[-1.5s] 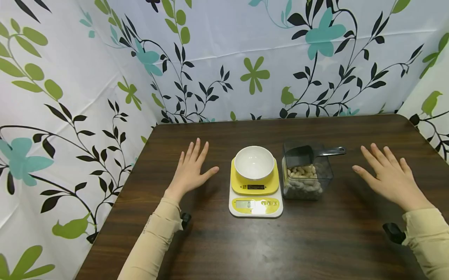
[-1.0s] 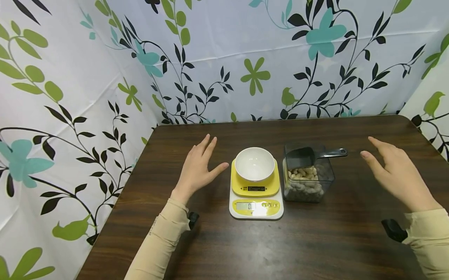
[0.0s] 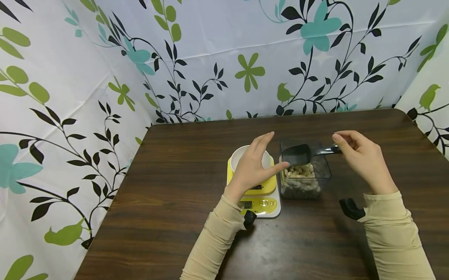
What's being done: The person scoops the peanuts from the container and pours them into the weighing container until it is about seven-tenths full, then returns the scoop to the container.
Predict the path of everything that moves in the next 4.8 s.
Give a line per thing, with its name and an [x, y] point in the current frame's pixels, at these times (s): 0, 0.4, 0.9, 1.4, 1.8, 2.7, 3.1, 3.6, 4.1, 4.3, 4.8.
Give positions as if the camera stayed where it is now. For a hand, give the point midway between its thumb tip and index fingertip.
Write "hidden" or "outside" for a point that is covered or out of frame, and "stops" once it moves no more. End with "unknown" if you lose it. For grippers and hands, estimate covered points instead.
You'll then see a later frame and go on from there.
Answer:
black plastic scoop: [306, 153] [306, 154] [310, 149] [320, 150] [317, 150] [312, 154] [311, 157] stops
left hand: [276, 149] [285, 159] unknown
right hand: [330, 136] [324, 144] [328, 142] [330, 142] [326, 142] [326, 146] [325, 150] [322, 149] [324, 146] [325, 146] [328, 150]

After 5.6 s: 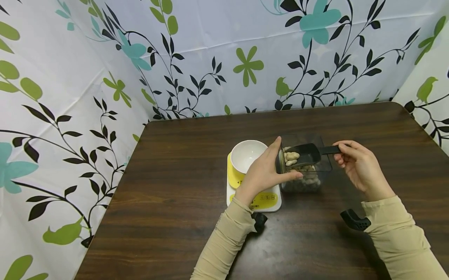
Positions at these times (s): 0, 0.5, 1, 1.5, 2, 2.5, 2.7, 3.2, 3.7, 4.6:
black plastic scoop: [314, 152] [316, 150] [317, 141] [295, 130] [279, 134] [276, 138] [277, 140] [276, 142] [274, 143] [282, 131]
scoopful of peanuts in shells: [292, 156] [294, 152] [294, 144] [277, 135] [264, 140] [262, 145] [262, 147] [260, 153] [249, 162] [249, 162]
right hand: [332, 145] [336, 144] [335, 137] [315, 124] [295, 126] [291, 128] [289, 129] [286, 131] [286, 131] [299, 116]

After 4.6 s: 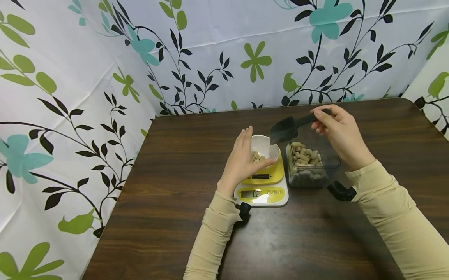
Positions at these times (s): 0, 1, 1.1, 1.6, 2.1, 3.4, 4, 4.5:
black plastic scoop: [291, 127] [325, 140] [325, 140] [323, 141] [322, 145] [319, 149] [317, 149] [315, 149]
left hand: [260, 142] [298, 149] stops
right hand: [309, 112] [325, 121] [322, 123] [324, 125] [330, 128] [331, 137] stops

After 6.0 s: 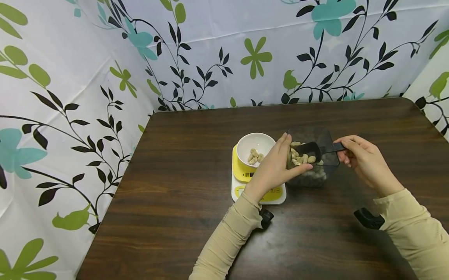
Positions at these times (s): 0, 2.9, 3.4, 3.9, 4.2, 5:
black plastic scoop: [316, 151] hidden [323, 134] [297, 129] [286, 133] [280, 139]
scoopful of peanuts in shells: [302, 158] hidden [303, 138] [279, 134] [271, 140] [263, 153]

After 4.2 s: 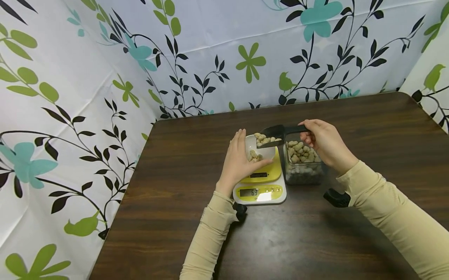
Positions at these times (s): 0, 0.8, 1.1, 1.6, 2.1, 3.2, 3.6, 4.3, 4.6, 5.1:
black plastic scoop: [280, 133] [275, 139] [275, 138] [275, 138] [287, 124] [318, 132] [316, 140] [315, 143] stops
scoopful of peanuts in shells: [265, 140] [258, 153] [252, 154] stops
right hand: [296, 123] [286, 128] [287, 126] [287, 125] [302, 109] [316, 114] [310, 122] [309, 125] [310, 127] [314, 134]

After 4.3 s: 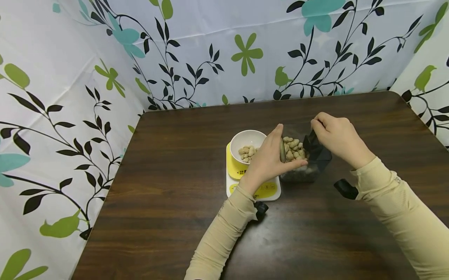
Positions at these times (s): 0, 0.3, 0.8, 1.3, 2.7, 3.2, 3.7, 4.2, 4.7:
right hand: [308, 124] [309, 126] [313, 134] [320, 128] [325, 131] [326, 132] [329, 131] [335, 133] [339, 134]

